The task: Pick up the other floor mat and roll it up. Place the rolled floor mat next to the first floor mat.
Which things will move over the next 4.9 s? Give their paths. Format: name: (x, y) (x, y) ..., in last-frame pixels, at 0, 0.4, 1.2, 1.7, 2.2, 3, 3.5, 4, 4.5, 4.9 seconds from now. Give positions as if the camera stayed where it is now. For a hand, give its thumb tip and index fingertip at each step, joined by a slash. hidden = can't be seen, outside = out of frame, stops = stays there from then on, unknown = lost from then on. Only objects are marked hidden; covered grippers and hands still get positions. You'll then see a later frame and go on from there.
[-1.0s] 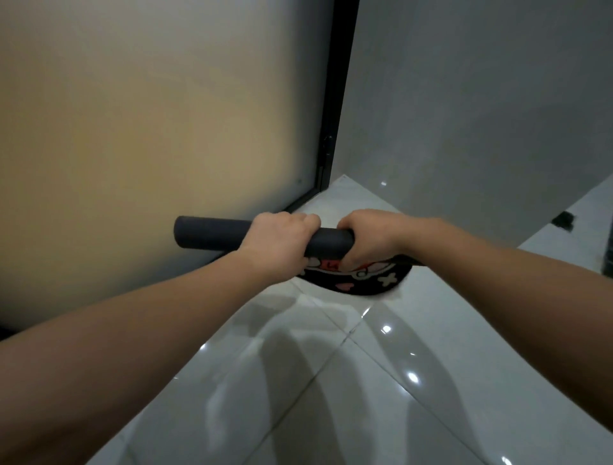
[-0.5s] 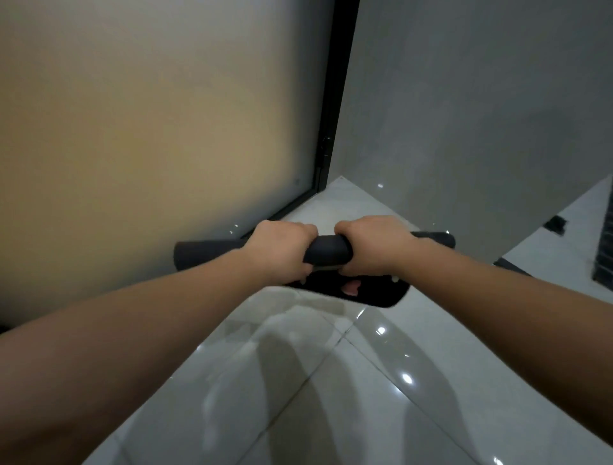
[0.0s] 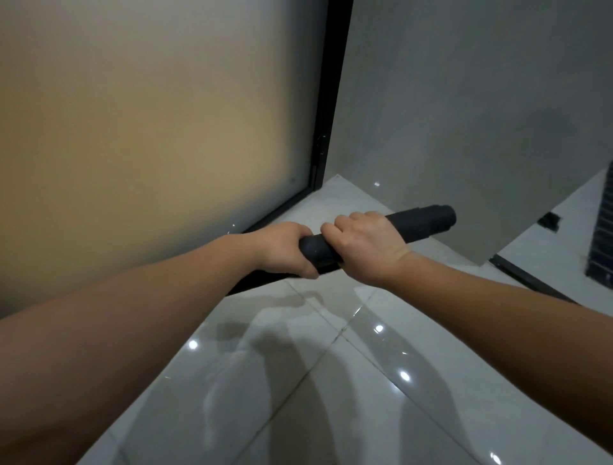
dark floor mat with patterned face: (329, 249) (317, 246) (344, 238) (346, 242) (348, 240) (13, 387) outside hidden hidden hidden
left hand: (319, 275)/(314, 254) (310, 259)/(308, 236) (355, 256)/(350, 233) (365, 255)/(347, 228) (366, 250)/(346, 219) (44, 407)/(23, 378) outside unknown
right hand: (344, 250)/(339, 238) (342, 252)/(338, 240) (367, 218)/(370, 185) (347, 137)/(338, 131) (316, 149)/(318, 173) (54, 364)/(56, 351) outside outside unknown

